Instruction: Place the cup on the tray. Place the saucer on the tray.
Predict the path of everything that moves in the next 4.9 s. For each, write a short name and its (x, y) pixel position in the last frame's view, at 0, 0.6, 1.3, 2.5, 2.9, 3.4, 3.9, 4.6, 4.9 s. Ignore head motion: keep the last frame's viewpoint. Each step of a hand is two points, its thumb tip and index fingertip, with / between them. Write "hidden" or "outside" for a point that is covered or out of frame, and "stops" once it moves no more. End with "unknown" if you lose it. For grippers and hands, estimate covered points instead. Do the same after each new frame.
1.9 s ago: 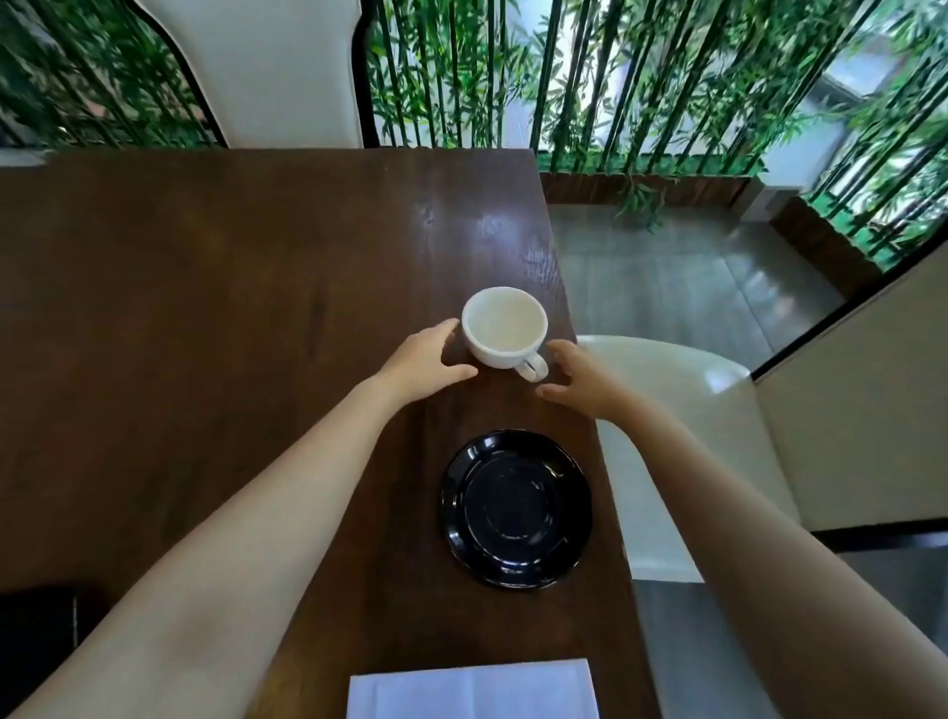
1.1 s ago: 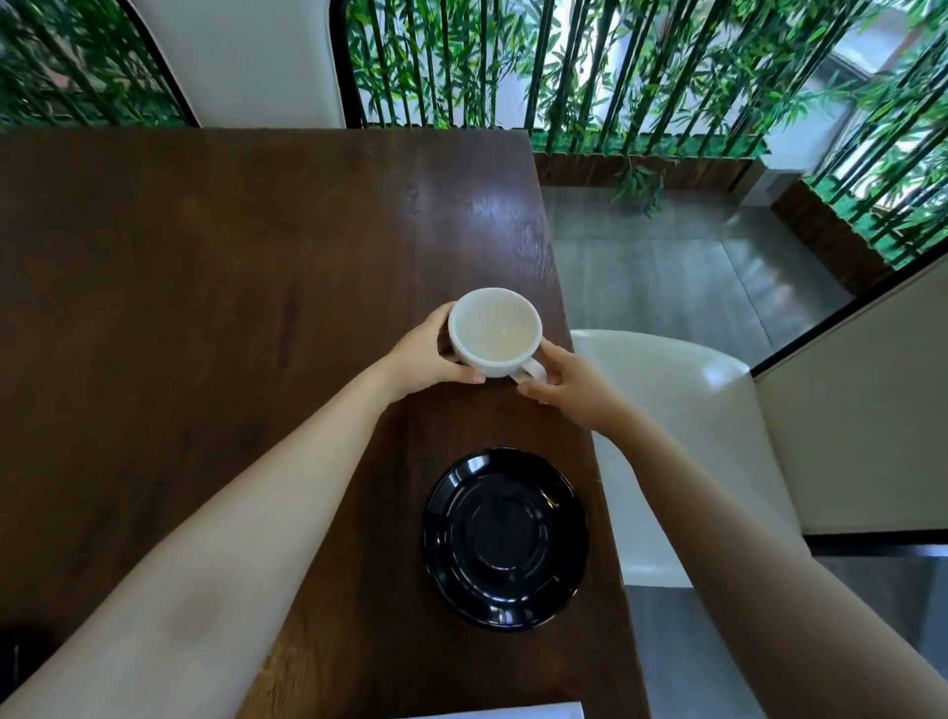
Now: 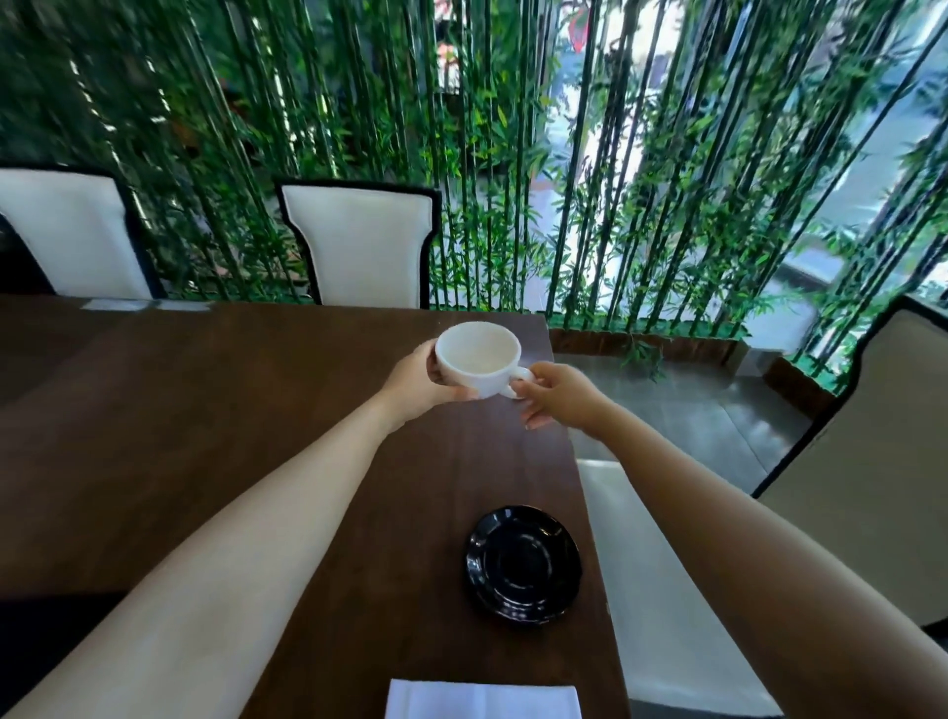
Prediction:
white cup: (478, 357) (291, 358) outside outside outside outside stops
left hand: (479, 396)/(455, 343) (293, 406)/(265, 341) outside outside outside outside outside (389, 508)/(401, 487) (477, 508)/(480, 487)
right hand: (511, 384)/(514, 389) (336, 385)/(346, 397) outside outside outside outside (53, 616)/(84, 593) (491, 549)/(493, 535) (574, 551)/(572, 534)

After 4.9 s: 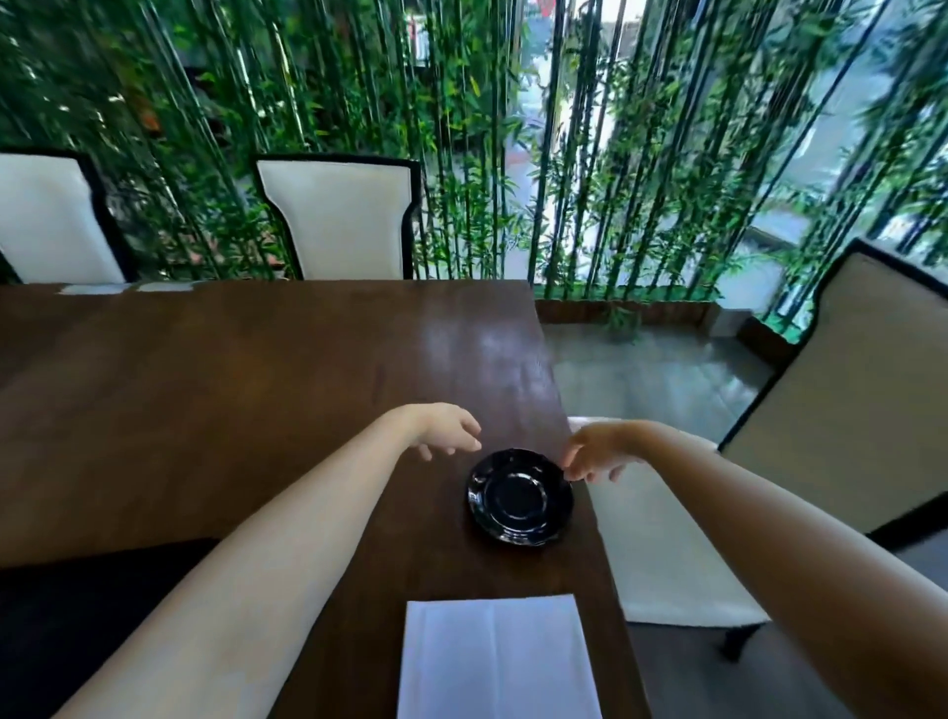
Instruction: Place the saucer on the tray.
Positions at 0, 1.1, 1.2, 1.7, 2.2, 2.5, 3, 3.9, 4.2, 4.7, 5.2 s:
black saucer: (518, 497) (521, 498) (520, 498) (518, 493) (453, 468) (362, 476) (85, 578) outside outside outside outside
left hand: (478, 443)/(480, 428) (480, 490)/(488, 479) (478, 487)/(488, 482) (473, 497)/(479, 464) (402, 483)/(404, 442) (305, 496)/(313, 454) outside/(8, 556) outside outside outside outside
right hand: (568, 476)/(566, 464) (558, 486)/(546, 461) (559, 486)/(545, 461) (560, 479)/(539, 455) (502, 446)/(473, 423) (420, 444)/(385, 424) (179, 519)/(142, 497) outside outside outside outside

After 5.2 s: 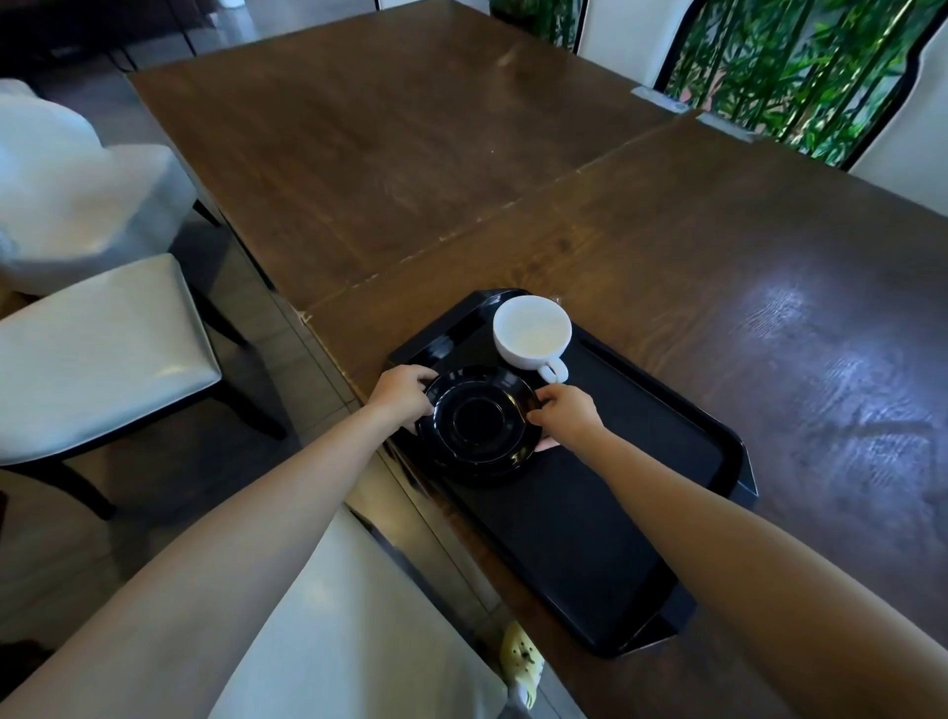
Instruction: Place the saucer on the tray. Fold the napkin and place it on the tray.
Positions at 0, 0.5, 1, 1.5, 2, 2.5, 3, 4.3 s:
left hand: (432, 413)/(437, 375) (446, 418)/(444, 384) (445, 401)/(435, 366) (568, 451)/(569, 415) outside/(920, 634) outside outside outside
right hand: (534, 417)/(523, 412) (540, 428)/(536, 413) (551, 443)/(562, 408) (663, 533)/(669, 494) outside outside outside outside

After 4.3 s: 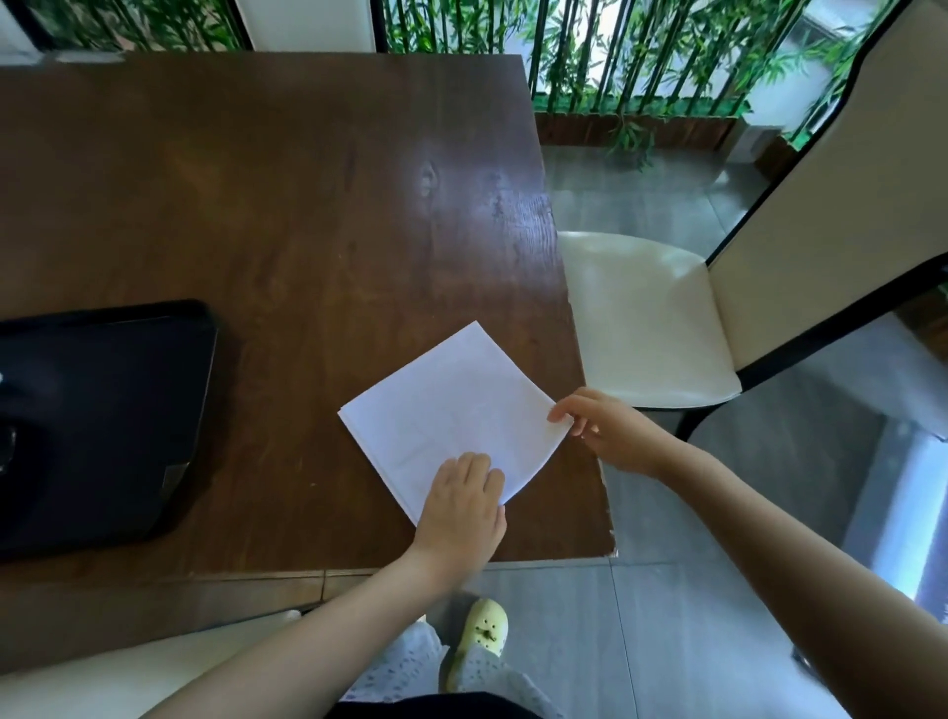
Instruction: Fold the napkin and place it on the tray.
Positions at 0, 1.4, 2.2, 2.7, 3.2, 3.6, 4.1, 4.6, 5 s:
white cloth napkin: (452, 420) (429, 396) (429, 397) (435, 392) (424, 392) (425, 395) (426, 406) (415, 421) (411, 419)
left hand: (505, 520)/(494, 492) (361, 383)/(364, 385) (358, 381)/(347, 377) (384, 369)/(382, 339) (401, 390)/(381, 360) (400, 397)/(367, 364) (393, 381)/(394, 331) (411, 402)/(411, 360) (413, 509)/(414, 467)
right hand: (586, 427)/(549, 420) (482, 321)/(482, 332) (480, 323)/(488, 323) (486, 333)/(495, 328) (418, 382)/(415, 346) (463, 364)/(468, 327) (480, 405)/(495, 394) (475, 487)/(459, 454) (470, 461)/(467, 456)

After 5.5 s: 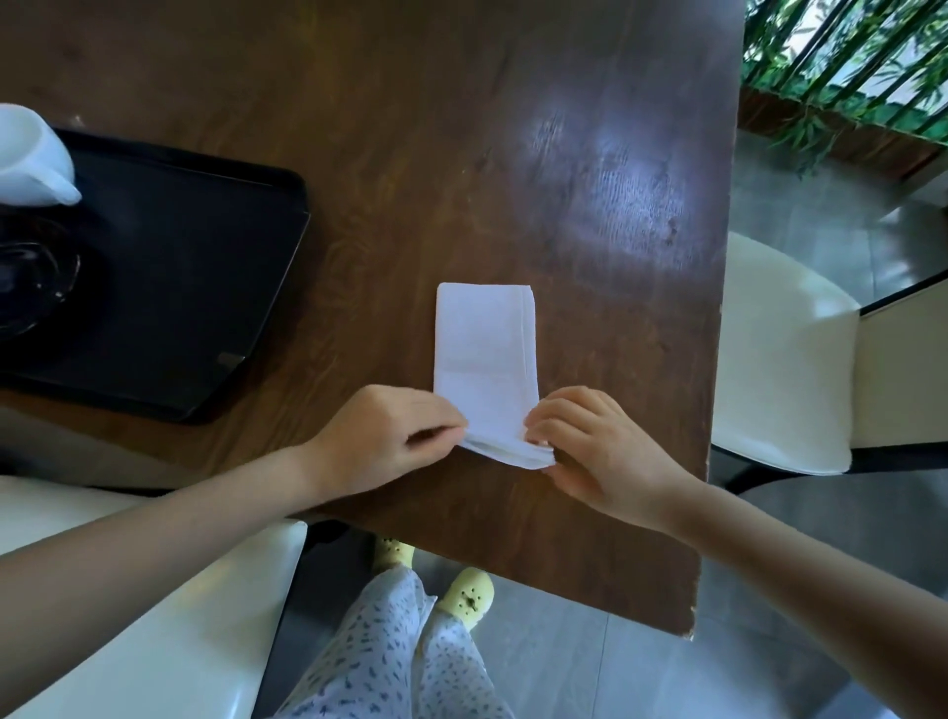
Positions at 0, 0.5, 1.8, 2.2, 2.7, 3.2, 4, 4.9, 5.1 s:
white cloth napkin: (486, 371) (493, 326) (481, 331) (485, 331) (498, 351) (542, 300) (549, 143) (106, 288) (119, 279)
left hand: (465, 433)/(468, 425) (468, 310)/(478, 285) (472, 313)/(467, 273) (474, 317)/(467, 272) (509, 306)/(478, 305) (548, 252)/(531, 266) (453, 62)/(483, 111) outside/(29, 275) (63, 317)/(86, 298)
right hand: (545, 466)/(528, 442) (533, 303)/(525, 320) (489, 312)/(505, 268) (486, 320)/(502, 267) (537, 329)/(560, 342) (583, 286)/(576, 314) (688, 7)/(670, 122) (145, 219)/(165, 237) (145, 209)/(162, 225)

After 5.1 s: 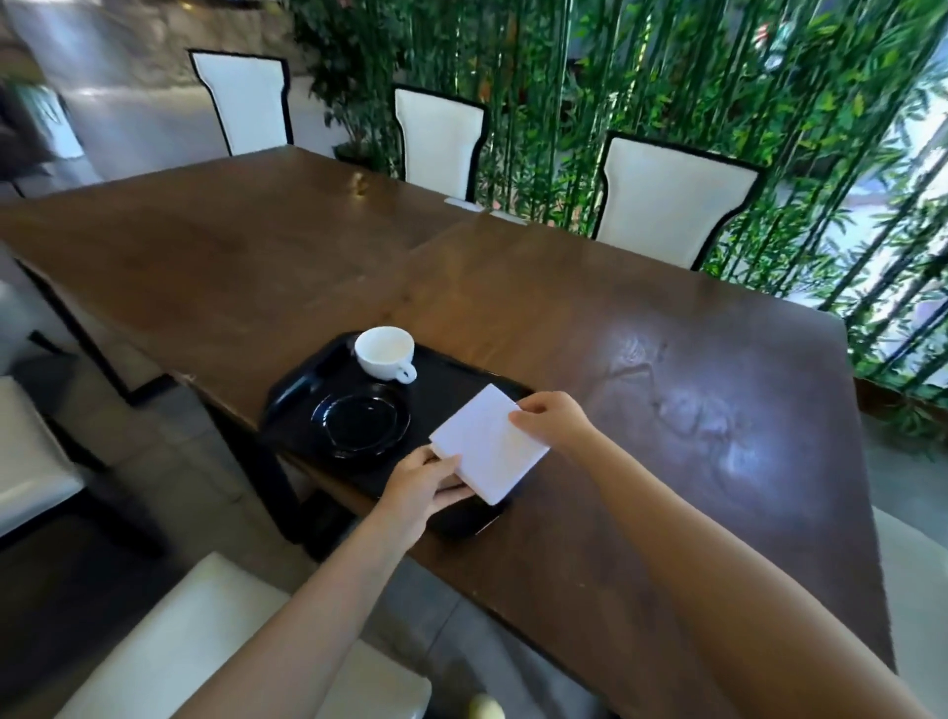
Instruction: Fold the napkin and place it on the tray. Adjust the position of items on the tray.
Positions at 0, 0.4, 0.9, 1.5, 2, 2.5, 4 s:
white cup: (385, 353) (385, 353) (385, 353) (385, 353) (385, 359) (408, 360) (408, 349)
white cloth napkin: (489, 443) (455, 431) (461, 441) (462, 441) (462, 441) (462, 441) (460, 433)
left hand: (459, 458)/(458, 448) (439, 453)/(436, 446) (433, 460)/(423, 457) (354, 358)/(354, 352) (360, 350)/(365, 347) (381, 359)/(391, 352) (435, 458)/(441, 439)
right hand: (515, 410)/(510, 418) (469, 404)/(471, 409) (473, 414)/(476, 415) (437, 368)/(441, 364) (408, 364)/(413, 373) (431, 369)/(433, 376) (452, 459)/(480, 422)

